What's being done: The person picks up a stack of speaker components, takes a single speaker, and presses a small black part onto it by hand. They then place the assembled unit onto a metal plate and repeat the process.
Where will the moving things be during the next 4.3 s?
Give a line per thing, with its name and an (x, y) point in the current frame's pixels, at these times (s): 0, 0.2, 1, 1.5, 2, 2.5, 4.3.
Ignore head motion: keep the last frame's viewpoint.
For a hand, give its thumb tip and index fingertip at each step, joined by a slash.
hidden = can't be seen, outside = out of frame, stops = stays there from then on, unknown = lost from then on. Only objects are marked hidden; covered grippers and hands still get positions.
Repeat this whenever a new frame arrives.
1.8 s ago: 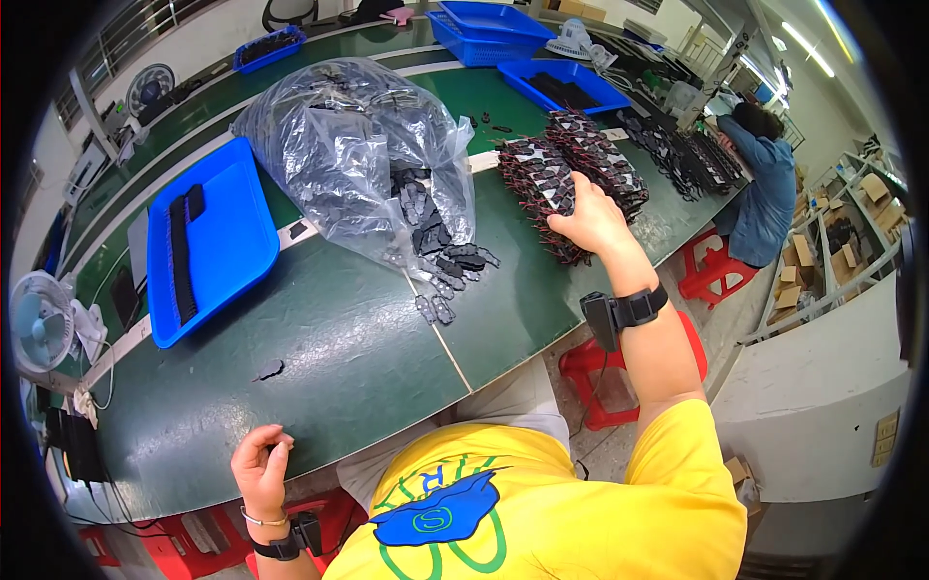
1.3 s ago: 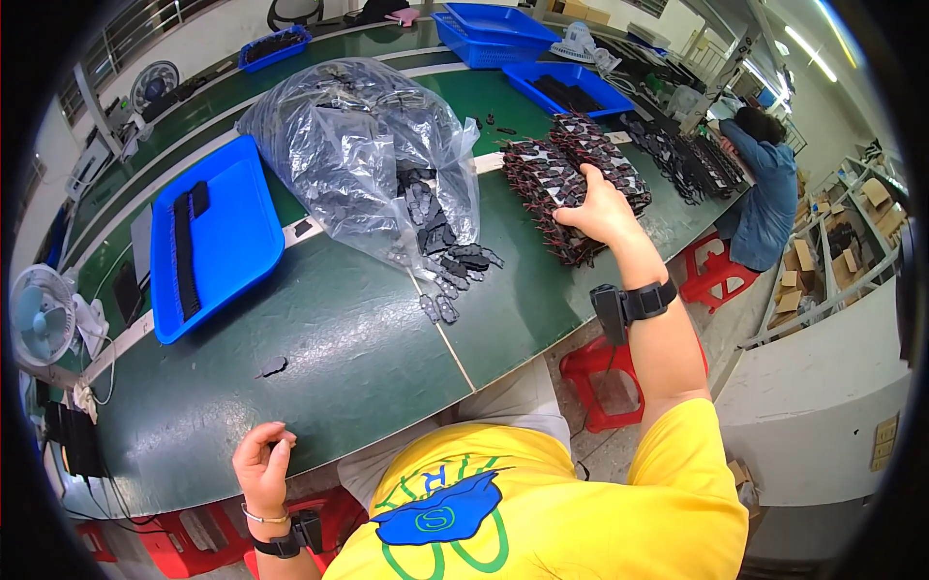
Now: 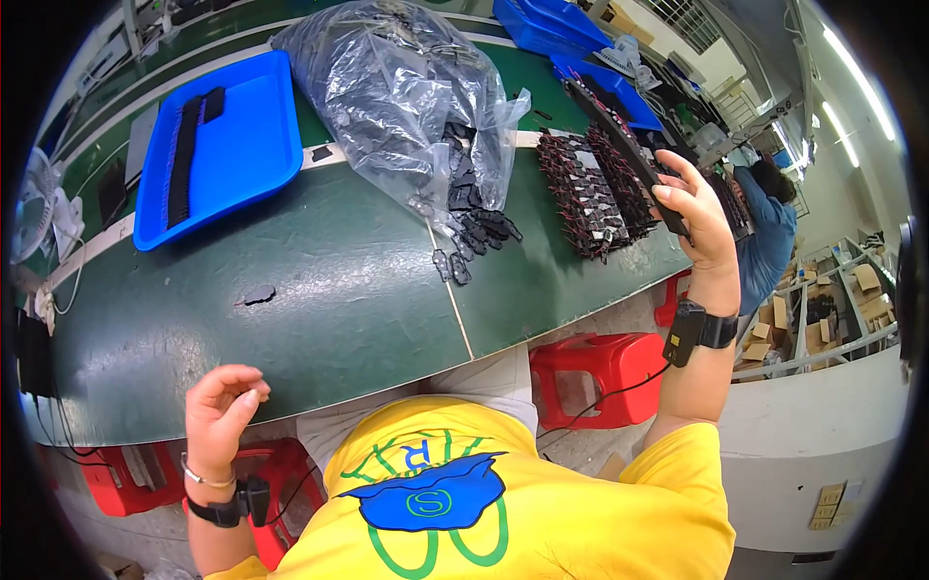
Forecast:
metal plate of small speakers: (627, 152) (620, 163) (602, 182) (630, 173) (642, 183) (642, 180) hidden
left hand: (253, 396)/(253, 376) (254, 407)/(256, 381) (554, 123)/(559, 129) (549, 135)/(548, 135) (544, 133)/(543, 126) (545, 144)/(530, 121) (380, 540)/(379, 544)
right hand: (663, 188)/(658, 155) (655, 197)/(655, 167) (616, 217)/(633, 184) (643, 217)/(656, 185) (656, 243)/(671, 207) (657, 242)/(671, 204) unknown

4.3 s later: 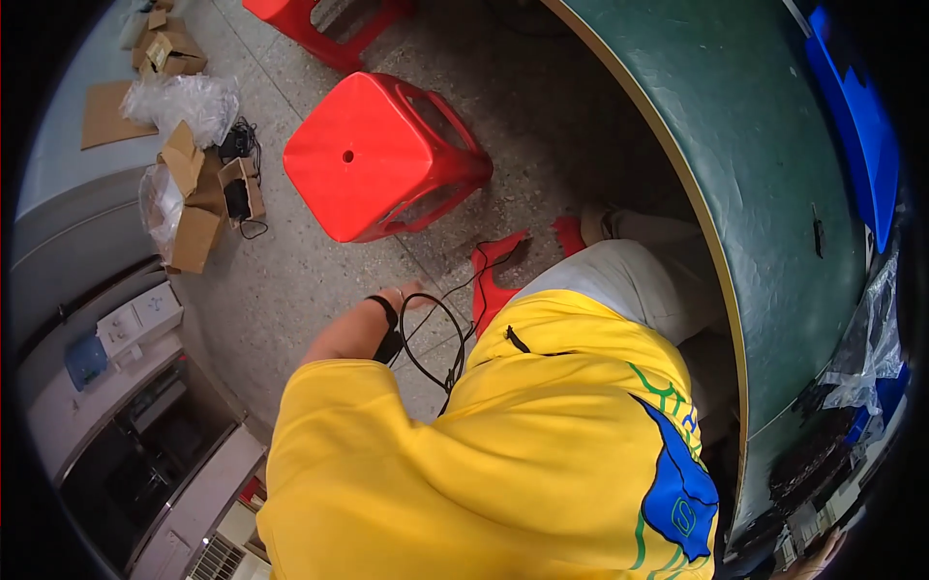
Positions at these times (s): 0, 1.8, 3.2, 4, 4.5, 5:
metal plate of small speakers: hidden (786, 507) (821, 475) (835, 470) (834, 475) (838, 458)
left hand: (439, 303)/(424, 297) (694, 298)/(707, 280) (841, 408)/(837, 406) (850, 377)/(849, 374) (844, 372)/(843, 372) (850, 415)/(849, 413)

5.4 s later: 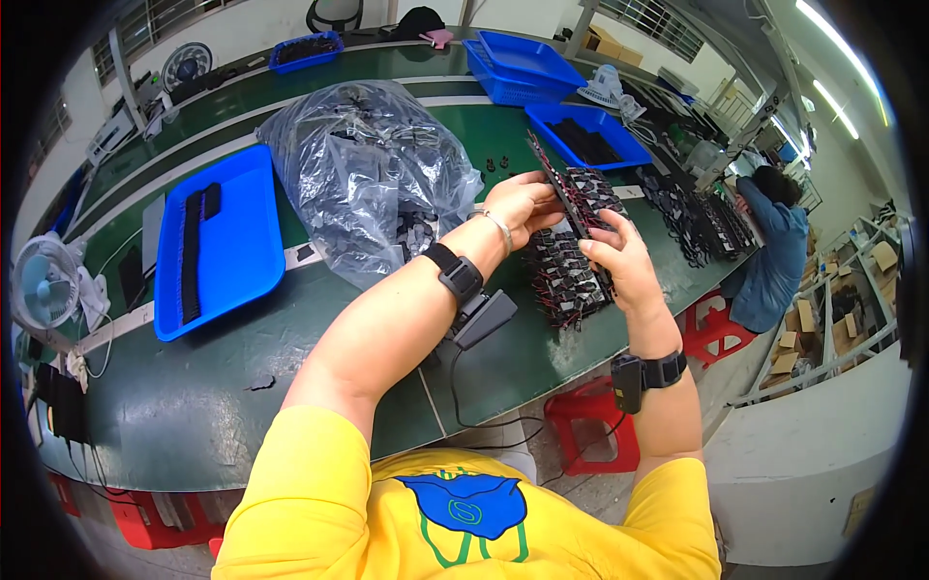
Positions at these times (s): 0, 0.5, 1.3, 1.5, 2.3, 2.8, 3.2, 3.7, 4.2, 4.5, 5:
metal plate of small speakers: (569, 200) (574, 198) (593, 207) (603, 216) (469, 274) (352, 353) (355, 358) stops
small wired speaker: hidden hidden hidden hidden hidden hidden hidden (370, 434) (366, 432) (367, 433) (388, 460)
left hand: (553, 185)/(556, 177) (556, 188)/(556, 181) (533, 208)/(533, 212) (534, 211)/(534, 214) (361, 315)/(372, 311) (310, 423)/(317, 400) (328, 395)/(325, 353) (316, 378)/(316, 340) (364, 457)/(356, 435) (360, 449)/(352, 435) (380, 469)/(375, 459)
right hand: (585, 241)/(600, 210) (590, 243)/(602, 212) (611, 247)/(620, 215) (620, 259)/(630, 226) (523, 324)/(503, 266) (380, 402)/(388, 331) (374, 416)/(386, 351) (392, 419)/(399, 356) (404, 403)/(395, 357) (406, 407)/(399, 371) (400, 469)/(387, 448)

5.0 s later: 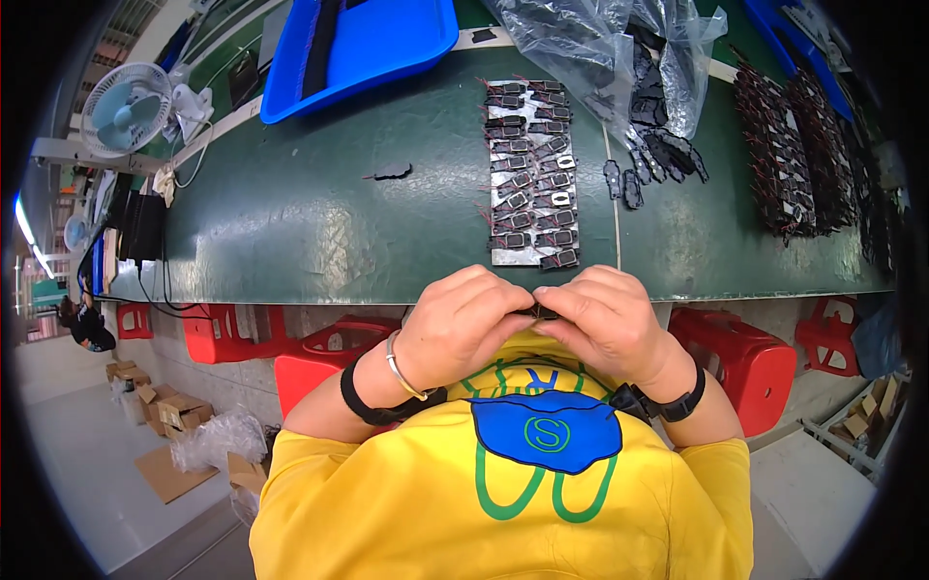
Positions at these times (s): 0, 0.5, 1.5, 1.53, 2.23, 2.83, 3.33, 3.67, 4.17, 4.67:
small wired speaker: (537, 310) (547, 315) (548, 309) (548, 308) (553, 308) (551, 308) (570, 289) (551, 285) (553, 293) (555, 294)
left hand: (519, 320)/(523, 304) (536, 328)/(537, 306) (530, 307)/(536, 296) (531, 305)/(537, 296) (539, 307)/(543, 309) (528, 298)/(539, 301) (526, 274)/(535, 280) (511, 275)/(520, 281) (513, 282)/(519, 285) (516, 283)/(522, 286)
right hand: (546, 327)/(546, 294) (559, 328)/(562, 305) (573, 323)/(569, 304) (573, 324)/(569, 306) (575, 325)/(568, 316) (568, 315)/(572, 299) (598, 292)/(620, 249) (645, 237)/(660, 205) (625, 202)/(637, 174) (640, 192)/(647, 184)

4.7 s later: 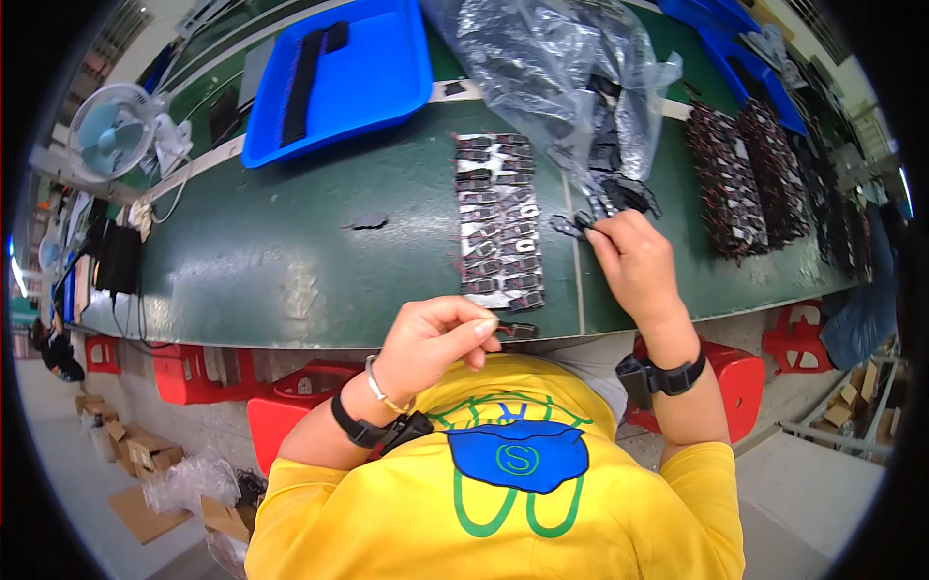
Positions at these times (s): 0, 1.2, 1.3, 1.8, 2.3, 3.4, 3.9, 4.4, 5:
small wired speaker: (523, 332) (545, 368) (543, 362) (536, 342) (537, 343) (533, 354) (528, 359) (531, 362) (531, 371)
small black plastic shell: (594, 232) (544, 343) (565, 327) (542, 338) (542, 339) (534, 351) (523, 356) (527, 360) (528, 370)
left hand: (486, 324)/(492, 326) (517, 351)/(521, 354) (514, 345)/(520, 349) (518, 328)/(525, 329) (516, 335)/(526, 333) (521, 367)/(524, 351) (501, 362)/(503, 351) (505, 366)/(509, 355) (505, 376)/(512, 362)
right hand: (597, 233)/(604, 225) (556, 357)/(549, 333) (568, 347)/(568, 319) (555, 350)/(556, 327) (556, 349)/(557, 326) (558, 363)/(553, 341) (542, 377)/(549, 338) (536, 377)/(538, 349) (536, 384)/(540, 360)

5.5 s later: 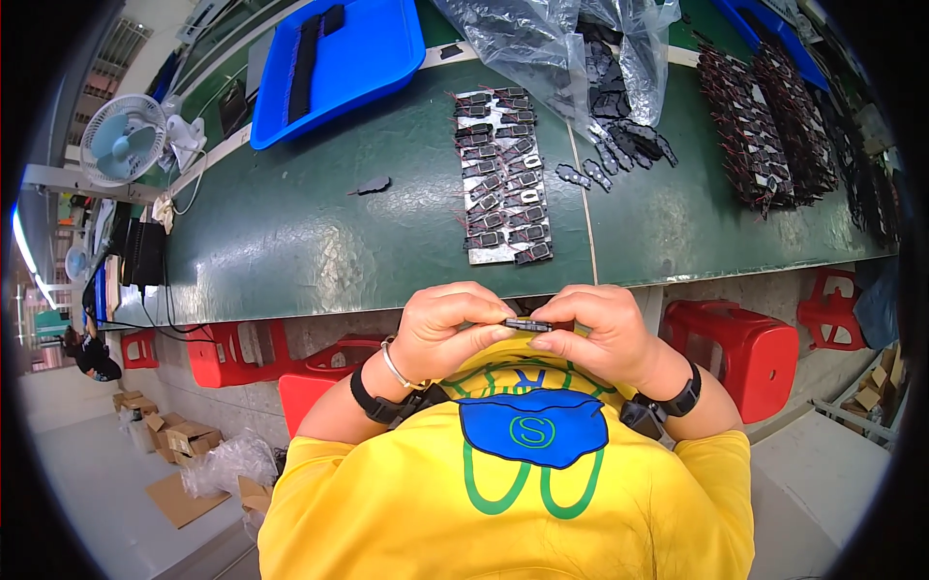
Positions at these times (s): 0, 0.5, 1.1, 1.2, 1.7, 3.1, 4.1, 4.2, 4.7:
small wired speaker: (530, 326) (529, 335) (524, 318) (526, 308) (531, 302) (537, 334) (517, 342) stops
small black plastic shell: (527, 325) (528, 334) (522, 315) (526, 305) (530, 301) (514, 317) (522, 304) stops
left hand: (504, 333)/(505, 321) (510, 343)/(506, 326) (505, 330)/(500, 317) (505, 320)/(499, 309) (513, 313)/(508, 302) (496, 318)/(505, 304) (517, 309)/(529, 296) stops
right hand: (537, 347)/(540, 323) (537, 354)/(543, 332) (533, 336)/(542, 310) (534, 327)/(543, 298) (545, 309)/(545, 282) (540, 352)/(535, 317) (536, 346)/(532, 324) stops

